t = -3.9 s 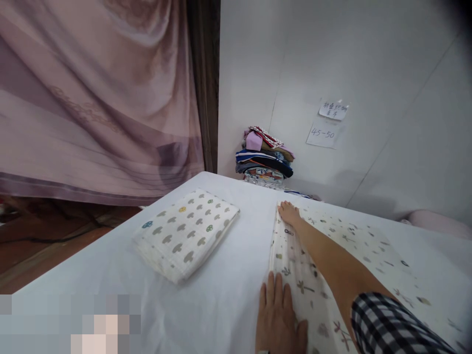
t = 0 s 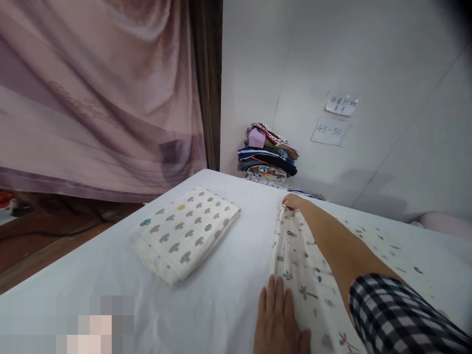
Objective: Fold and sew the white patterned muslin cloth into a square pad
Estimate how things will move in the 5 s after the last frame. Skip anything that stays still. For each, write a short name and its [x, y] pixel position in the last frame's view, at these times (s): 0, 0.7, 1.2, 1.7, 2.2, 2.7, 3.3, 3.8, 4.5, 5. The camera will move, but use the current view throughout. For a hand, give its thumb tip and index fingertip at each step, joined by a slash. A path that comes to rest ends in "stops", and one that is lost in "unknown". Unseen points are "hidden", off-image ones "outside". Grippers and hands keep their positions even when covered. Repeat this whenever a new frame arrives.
white muslin cloth with small plant prints: [344, 280] [345, 281] [347, 281] [347, 282] [346, 283] [347, 285] [337, 294] stops
left hand: [303, 333]/[291, 292] [306, 333]/[292, 292] [313, 331]/[292, 292] [315, 333]/[291, 292] [311, 333]/[292, 292] [312, 331]/[292, 291] [305, 323]/[288, 285] [309, 324]/[289, 282] outside/[285, 305] outside

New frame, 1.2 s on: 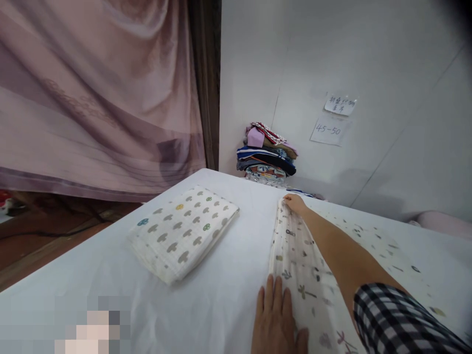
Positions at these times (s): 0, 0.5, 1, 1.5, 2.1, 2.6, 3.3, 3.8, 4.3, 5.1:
white muslin cloth with small plant prints: [344, 280] [344, 281] [343, 282] [344, 284] [338, 295] stops
left hand: [309, 330]/[289, 291] [311, 332]/[289, 291] [308, 332]/[289, 291] [309, 330]/[289, 291] [302, 322]/[286, 284] [306, 323]/[287, 281] outside/[283, 305] outside unknown
right hand: [285, 202]/[282, 200] [284, 202]/[280, 197] [282, 201]/[279, 200] [278, 206]/[280, 205] [376, 336]/[365, 303] outside outside outside [322, 311]/[320, 276] outside

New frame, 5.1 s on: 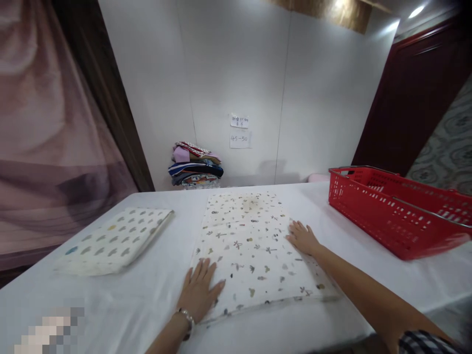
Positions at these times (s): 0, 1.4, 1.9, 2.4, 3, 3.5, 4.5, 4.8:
right hand: [287, 236]/[289, 227] [263, 199]/[266, 196] [258, 194]/[262, 192] [270, 209]/[272, 206] [325, 274]/[321, 262] [312, 301]/[305, 278] [241, 239]/[243, 227] [237, 234]/[241, 226]

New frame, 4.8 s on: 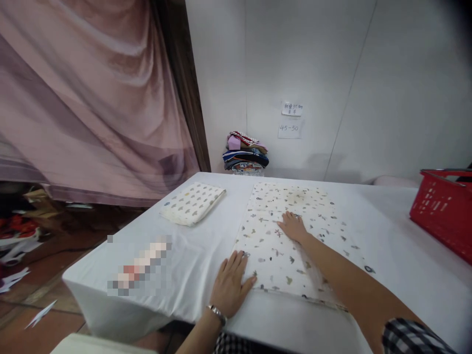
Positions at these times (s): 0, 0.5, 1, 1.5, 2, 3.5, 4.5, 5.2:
right hand: [279, 221]/[283, 215] [268, 220]/[274, 213] [248, 254]/[251, 238] [237, 292]/[238, 265] [231, 313]/[233, 275] [239, 282]/[238, 262] [270, 262]/[265, 248] [357, 275]/[356, 259]

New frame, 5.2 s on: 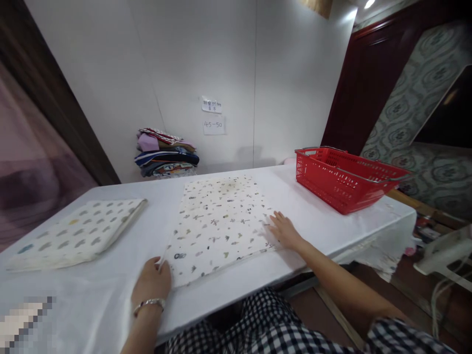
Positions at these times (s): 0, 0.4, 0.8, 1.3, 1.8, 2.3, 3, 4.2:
left hand: [167, 262]/[161, 259] [166, 262]/[163, 260] [171, 262]/[163, 264] [174, 267]/[156, 267] [168, 277]/[160, 268] [168, 278]/[161, 268] [198, 254]/[188, 242] [201, 215]/[192, 209]
right hand: [270, 228]/[269, 218] [262, 221]/[262, 213] [285, 228]/[284, 221] [287, 236]/[290, 227] [290, 238]/[289, 228] [293, 239]/[290, 228] [265, 231]/[263, 220] [256, 217]/[258, 209]

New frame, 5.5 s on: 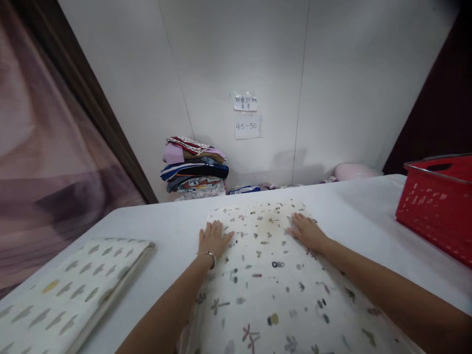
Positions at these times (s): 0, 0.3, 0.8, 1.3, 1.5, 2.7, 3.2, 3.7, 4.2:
left hand: [231, 233]/[221, 224] [232, 219]/[224, 211] [231, 216]/[222, 209] [226, 269]/[224, 247] [227, 277]/[221, 253] outside outside unknown
right hand: [288, 229]/[290, 218] [281, 208]/[283, 202] [268, 208]/[271, 202] [306, 243]/[307, 228] [310, 251]/[310, 234] outside outside outside outside

